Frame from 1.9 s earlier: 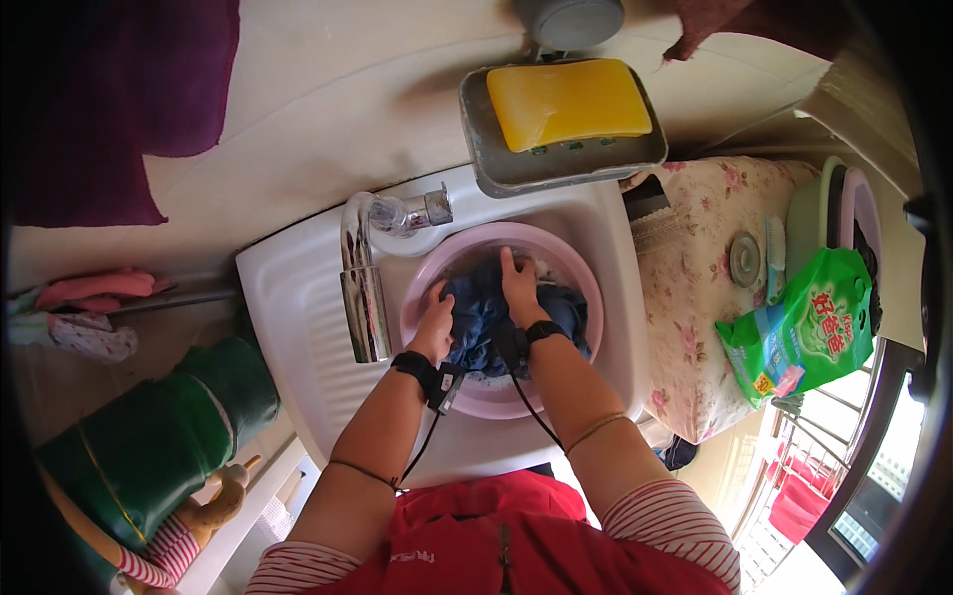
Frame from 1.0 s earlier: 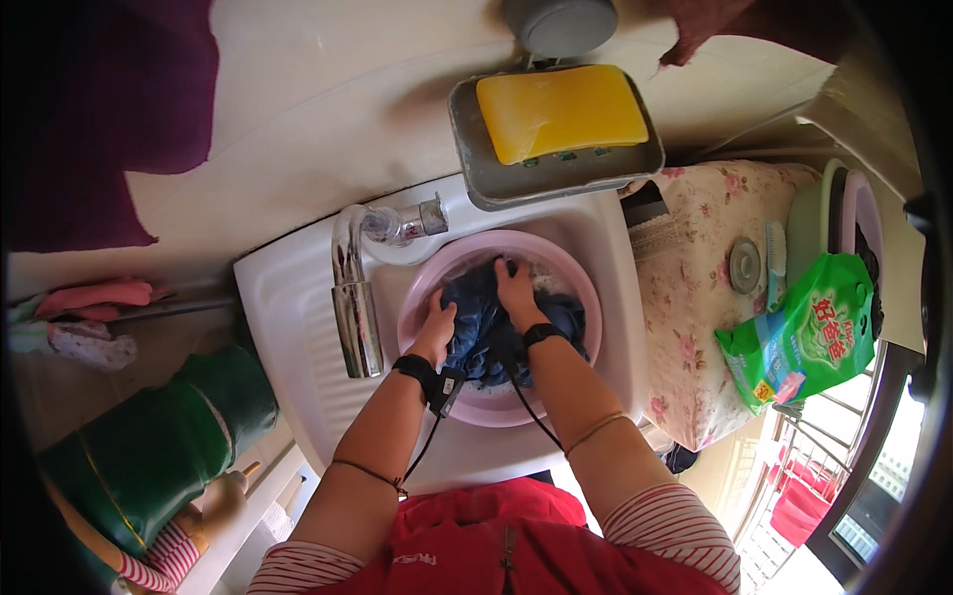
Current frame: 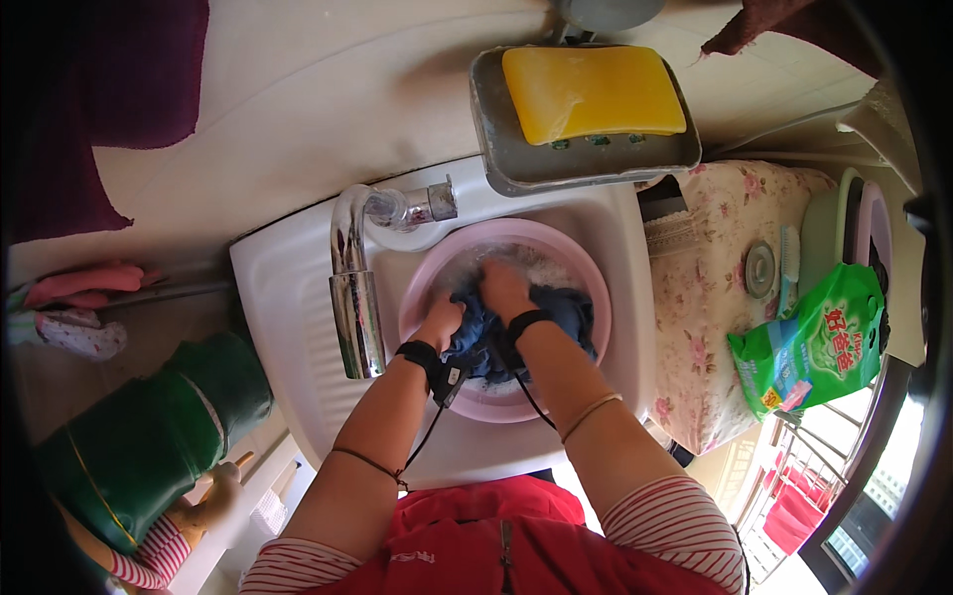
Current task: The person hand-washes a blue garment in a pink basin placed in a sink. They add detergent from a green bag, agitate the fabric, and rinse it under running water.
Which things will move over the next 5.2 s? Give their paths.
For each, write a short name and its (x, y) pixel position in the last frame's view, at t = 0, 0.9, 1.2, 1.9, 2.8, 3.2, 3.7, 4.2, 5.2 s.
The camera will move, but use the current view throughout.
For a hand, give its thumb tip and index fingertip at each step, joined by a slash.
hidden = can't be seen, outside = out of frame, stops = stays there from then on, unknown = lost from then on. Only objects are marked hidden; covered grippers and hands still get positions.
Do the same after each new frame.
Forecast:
blue garment: (491, 327) (497, 335) (517, 334) (483, 350) (503, 321) (494, 334) (499, 344) stops
left hand: (460, 300)/(460, 288) (488, 365)/(487, 304) (524, 368)/(523, 301) (434, 388)/(460, 345) (476, 304)/(481, 275) (486, 289)/(493, 289) (477, 290)/(490, 298) (477, 323)/(468, 275) (477, 287)/(490, 289)
right hand: (486, 281)/(491, 263) (482, 321)/(481, 289) (551, 432)/(516, 352) (528, 343)/(551, 303) (522, 290)/(526, 272) (501, 291)/(519, 278) (485, 308)/(491, 293) (499, 297)/(522, 275) (482, 306)/(497, 282)

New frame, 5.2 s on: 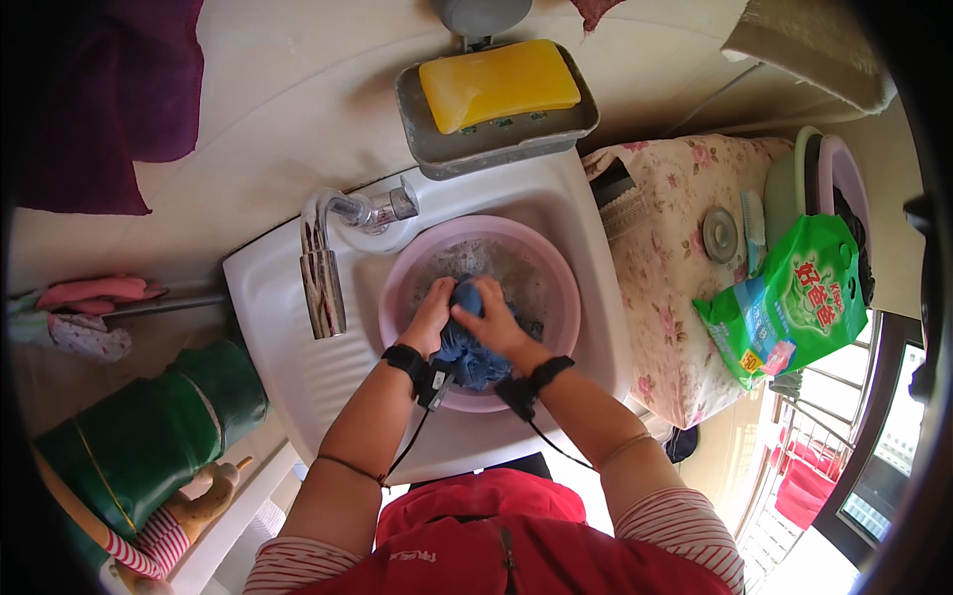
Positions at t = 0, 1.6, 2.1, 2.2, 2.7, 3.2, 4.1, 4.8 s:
blue garment: (474, 342) (474, 339) (497, 330) (484, 332) (475, 333) (473, 323) stops
left hand: (452, 286)/(465, 287) (459, 305)/(459, 280) (449, 334)/(463, 311) (435, 329)/(443, 306) (457, 325)/(440, 289) (444, 283)/(455, 278) (457, 289)/(473, 297) (440, 284)/(452, 285)
right hand: (456, 302)/(469, 279) (483, 332)/(472, 289) (560, 333)/(559, 290) (542, 317)/(543, 280) (481, 302)/(480, 274) (457, 333)/(461, 289) (472, 282)/(485, 268) (451, 313)/(468, 282)

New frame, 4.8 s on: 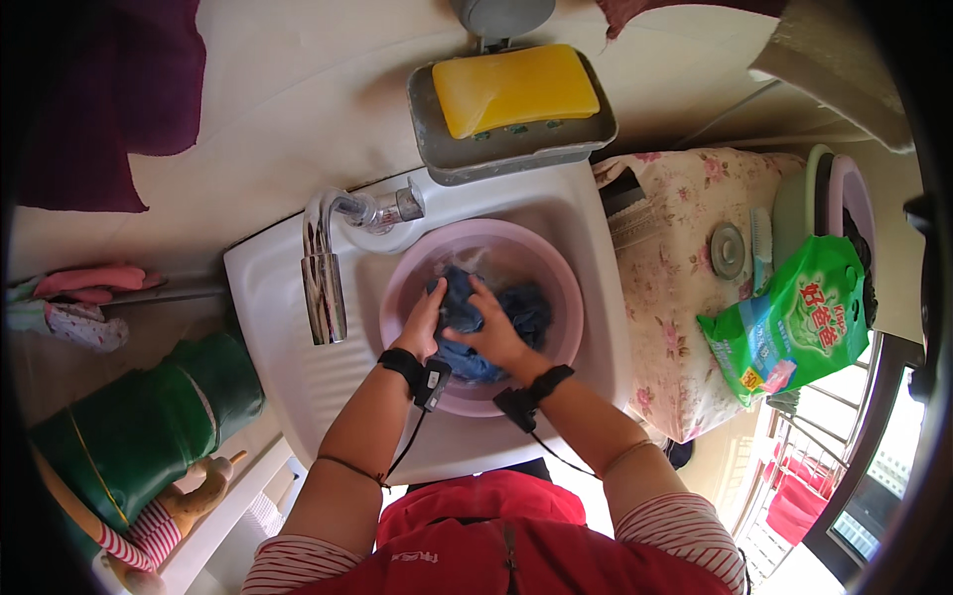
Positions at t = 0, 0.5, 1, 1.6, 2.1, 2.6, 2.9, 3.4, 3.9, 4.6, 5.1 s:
blue garment: (479, 327) (477, 332) (476, 322) (480, 330) (490, 330) (500, 324) (540, 326) (478, 328) (469, 318) (481, 337) (474, 336)
left hand: (442, 285)/(455, 287) (455, 292)/(469, 295) (451, 304)/(440, 287) (443, 287)/(453, 283) (455, 293)/(464, 297) (455, 338)/(444, 300) (476, 325)/(472, 298) (433, 316)/(428, 285) (454, 327)/(455, 298) (454, 295)/(469, 298) (457, 305)/(465, 309)
right hand: (453, 316)/(471, 286) (466, 295)/(474, 281) (498, 263)/(511, 257) (457, 319)/(469, 302) (463, 317)/(468, 297) (555, 299)/(551, 291) (625, 344)/(623, 322) (536, 301)/(534, 281) (492, 289)/(512, 265) (461, 320)/(470, 292) (487, 276)/(502, 268)

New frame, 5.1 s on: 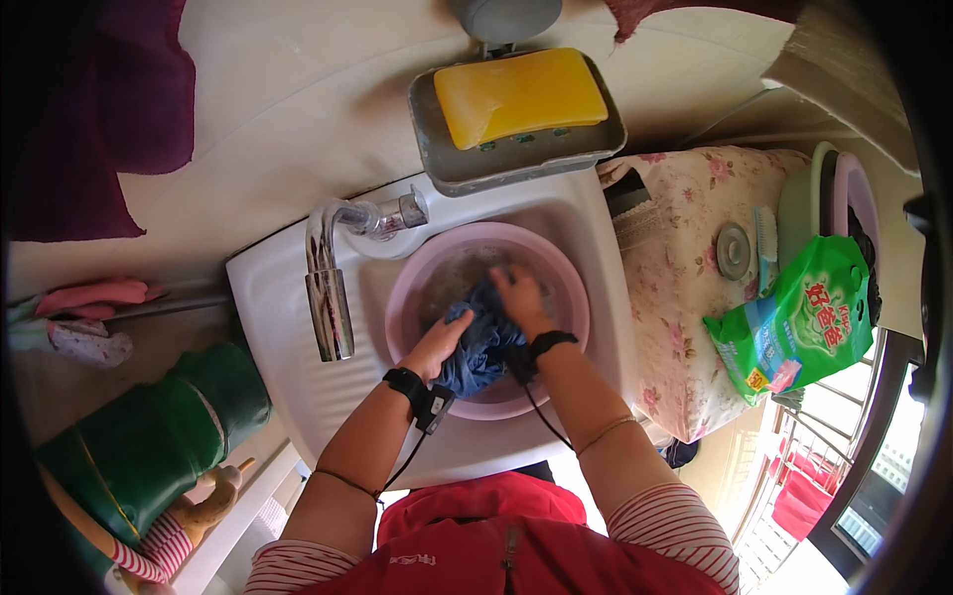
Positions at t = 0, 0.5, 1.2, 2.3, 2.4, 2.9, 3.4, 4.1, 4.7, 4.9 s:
blue garment: (479, 339) (475, 330) (482, 341) (484, 337) (483, 341) (474, 347) (461, 349) stops
green detergent bag: (797, 320) (797, 320) (797, 320) (797, 320) (797, 320) (797, 320) (797, 320) (803, 322) (656, 490) (582, 508)
left hand: (462, 309)/(471, 311) (454, 306)/(451, 295) (469, 309)/(478, 309) (458, 293)/(469, 295) (469, 306)/(477, 308) (419, 359)/(418, 327) (413, 364)/(410, 339) (394, 349)/(395, 342) (411, 346)/(410, 334) (417, 347)/(414, 330)
right hand: (491, 279)/(507, 270) (488, 288)/(501, 277) (474, 300)/(483, 292) (464, 319)/(474, 299) (473, 306)/(486, 293) (554, 328)/(565, 309) (753, 398)/(768, 398) (804, 366)/(798, 360) (728, 501)/(726, 489) (670, 525)/(667, 509)

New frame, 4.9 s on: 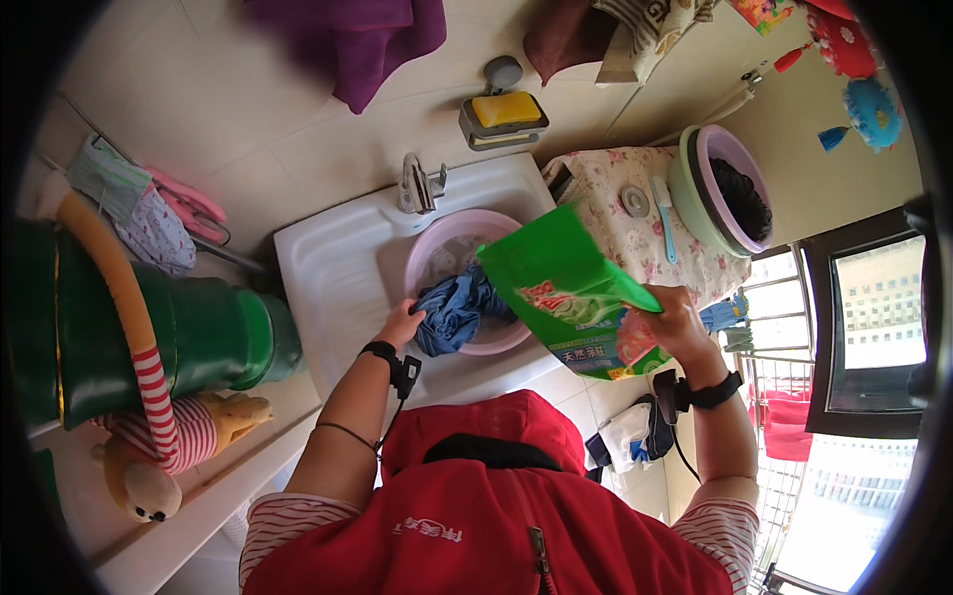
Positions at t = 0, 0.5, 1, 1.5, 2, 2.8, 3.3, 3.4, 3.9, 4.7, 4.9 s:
blue garment: (454, 309) (449, 317) (450, 320) (462, 308) (463, 307) (462, 306) (460, 308) (463, 308) (466, 299) stops
green detergent bag: (575, 295) (529, 308) (517, 310) (554, 285) (572, 286) (659, 275) (705, 201) (706, 214) (707, 227) stops
left hand: (423, 312)/(418, 304) (432, 323)/(426, 303) (432, 329)/(431, 304) (428, 330)/(430, 305) (426, 329)/(430, 305) (419, 333)/(423, 309) (429, 327)/(417, 312) (439, 327)/(417, 309) (431, 320)/(423, 298) (456, 296)/(439, 267) (454, 271)/(443, 262)
right hand: (639, 309)/(631, 299) (599, 323)/(586, 304) (589, 320)/(578, 308) (601, 299)/(599, 290) (618, 305)/(615, 297) (671, 321)/(669, 319) (712, 243)/(702, 242) (712, 251)/(707, 252) (514, 284)/(517, 262) (476, 274)/(486, 271) (472, 288)/(479, 275)

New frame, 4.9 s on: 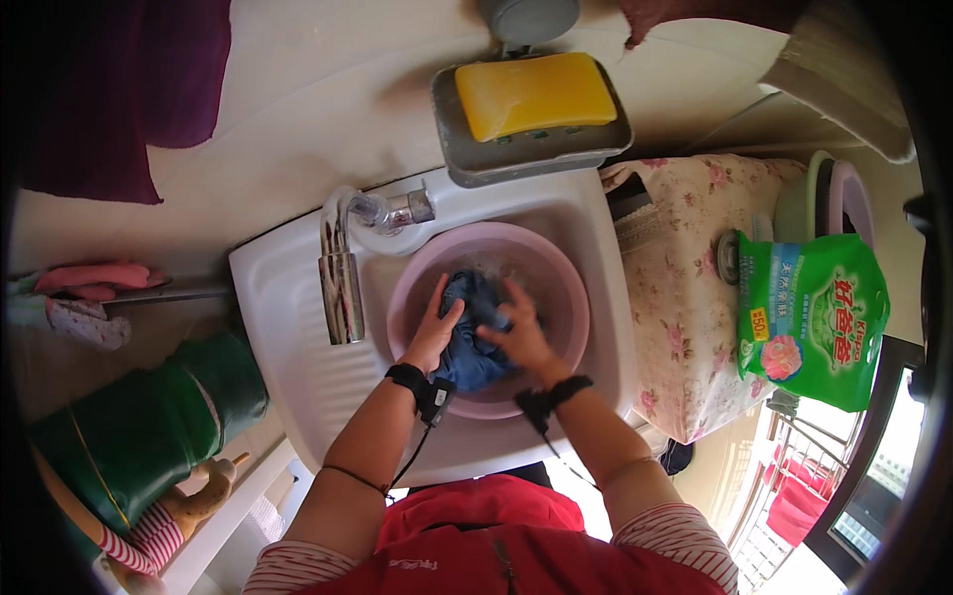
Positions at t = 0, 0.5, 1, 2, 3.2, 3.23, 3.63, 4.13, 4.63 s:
blue garment: (476, 330) (483, 349) (476, 328) (479, 349) (479, 356) (477, 352) (476, 347) (472, 328) (478, 339)
left hand: (458, 302)/(450, 279) (461, 300)/(477, 302) (464, 318)/(448, 295) (465, 317)/(468, 307) (465, 311)/(470, 302) (467, 311)/(472, 302) (468, 311)/(470, 316) (454, 301)/(446, 277) (462, 308)/(461, 301)
right hand: (482, 322)/(496, 303) (468, 310)/(482, 290) (496, 287)/(518, 270) (469, 317)/(476, 295) (467, 317)/(475, 296) (467, 313)/(478, 294) (486, 285)/(497, 278) (486, 280)/(499, 277) (490, 277)/(507, 269)

